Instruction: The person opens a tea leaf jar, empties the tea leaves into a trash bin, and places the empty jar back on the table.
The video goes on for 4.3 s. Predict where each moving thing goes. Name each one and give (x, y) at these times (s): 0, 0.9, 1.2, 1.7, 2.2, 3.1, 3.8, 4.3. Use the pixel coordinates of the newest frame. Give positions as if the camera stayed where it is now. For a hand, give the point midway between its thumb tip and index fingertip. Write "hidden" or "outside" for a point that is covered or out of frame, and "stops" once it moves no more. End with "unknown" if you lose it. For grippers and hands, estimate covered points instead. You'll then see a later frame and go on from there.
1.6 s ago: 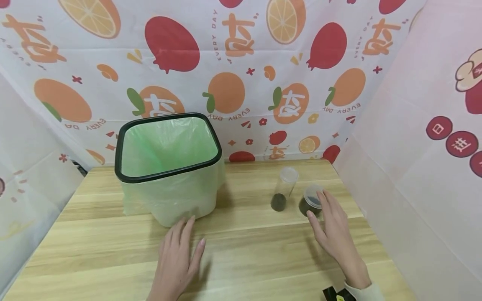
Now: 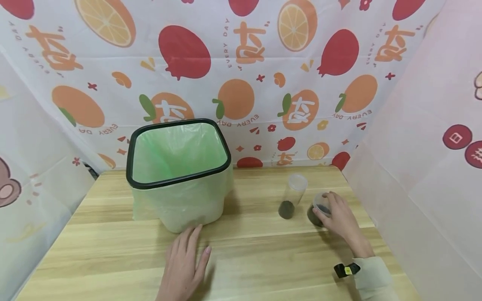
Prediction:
wide clear plastic tea jar: (319, 211) (325, 213) (328, 209) (321, 204) (300, 202) (269, 207) (258, 213) (256, 214)
clear round jar lid: (324, 203) (331, 205) (336, 202) (329, 198) (311, 195) (279, 200) (267, 207) (263, 206)
left hand: (191, 238) (199, 237) (204, 235) (211, 229) (227, 222) (248, 211) stops
right hand: (307, 204) (316, 203) (319, 200) (312, 196) (292, 194) (259, 199) (244, 206) (240, 203)

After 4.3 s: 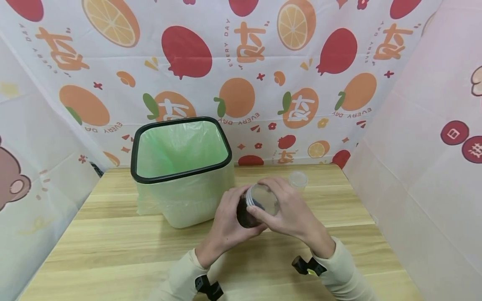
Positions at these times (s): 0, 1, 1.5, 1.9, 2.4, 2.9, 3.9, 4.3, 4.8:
wide clear plastic tea jar: (255, 207) (254, 209) (252, 211) (253, 215) (253, 217) (253, 219) (250, 217) stops
clear round jar lid: (262, 200) (260, 200) (258, 205) (260, 210) (261, 213) (262, 215) (258, 211) stops
left hand: (248, 206) (242, 207) (242, 211) (242, 213) (245, 217) (243, 219) (240, 215) stops
right hand: (240, 197) (240, 199) (236, 206) (236, 214) (241, 221) (245, 235) (242, 206) stops

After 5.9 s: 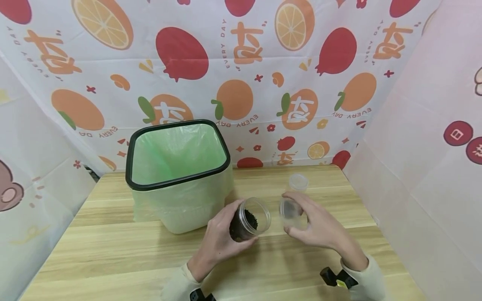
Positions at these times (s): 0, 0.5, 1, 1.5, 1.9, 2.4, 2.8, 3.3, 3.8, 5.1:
wide clear plastic tea jar: (249, 221) (253, 222) (252, 224) (254, 225) (252, 226) (251, 226) (251, 224) (247, 219) (232, 211) (155, 169)
clear round jar lid: (291, 213) (316, 216) (333, 219) (336, 222) (334, 223) (331, 223) (330, 223) (333, 228) stops
left hand: (238, 221) (242, 222) (242, 224) (243, 225) (242, 226) (241, 226) (241, 224) (237, 218) (223, 210) (144, 169)
right hand: (272, 212) (297, 216) (316, 217) (321, 219) (321, 222) (319, 224) (317, 220) (324, 208) (321, 203) (306, 199)

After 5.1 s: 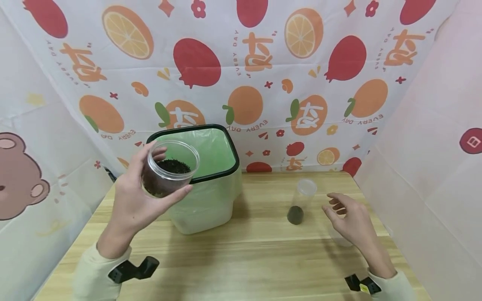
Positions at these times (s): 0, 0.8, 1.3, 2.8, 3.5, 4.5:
wide clear plastic tea jar: (169, 169) (157, 156) (157, 153) (167, 159) (172, 163) (174, 159)
left hand: (159, 168) (142, 156) (146, 153) (151, 157) (154, 158) (160, 158)
right hand: (314, 203) (315, 204) (313, 205) (275, 192) (251, 182) (187, 167)

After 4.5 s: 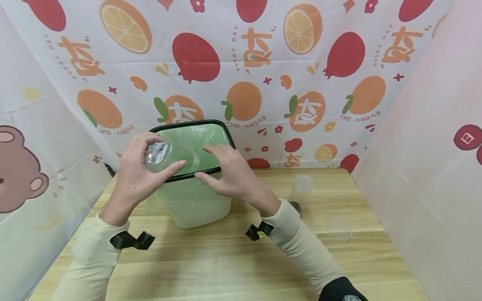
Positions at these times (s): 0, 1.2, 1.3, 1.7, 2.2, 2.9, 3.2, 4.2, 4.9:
wide clear plastic tea jar: (173, 154) (192, 148) (194, 146) (202, 140) (198, 147) (199, 141) (198, 139) (206, 148) (212, 157)
left hand: (159, 153) (155, 137) (152, 138) (147, 139) (142, 142) (146, 143) (147, 143) (156, 146) (165, 153)
right hand: (186, 163) (179, 145) (182, 143) (189, 135) (185, 139) (185, 138) (185, 137) (192, 148) (200, 158)

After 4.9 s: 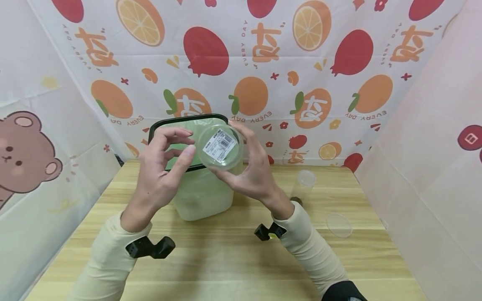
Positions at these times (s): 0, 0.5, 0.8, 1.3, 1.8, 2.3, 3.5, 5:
wide clear plastic tea jar: (219, 147) (221, 152) (220, 153) (220, 158) (220, 162) (218, 165) (218, 169) (233, 180)
left hand: (176, 141) (180, 141) (181, 141) (184, 143) (187, 151) (193, 156) (193, 160) (209, 183)
right hand: (208, 148) (210, 152) (211, 154) (210, 160) (211, 167) (208, 171) (209, 177) (243, 180)

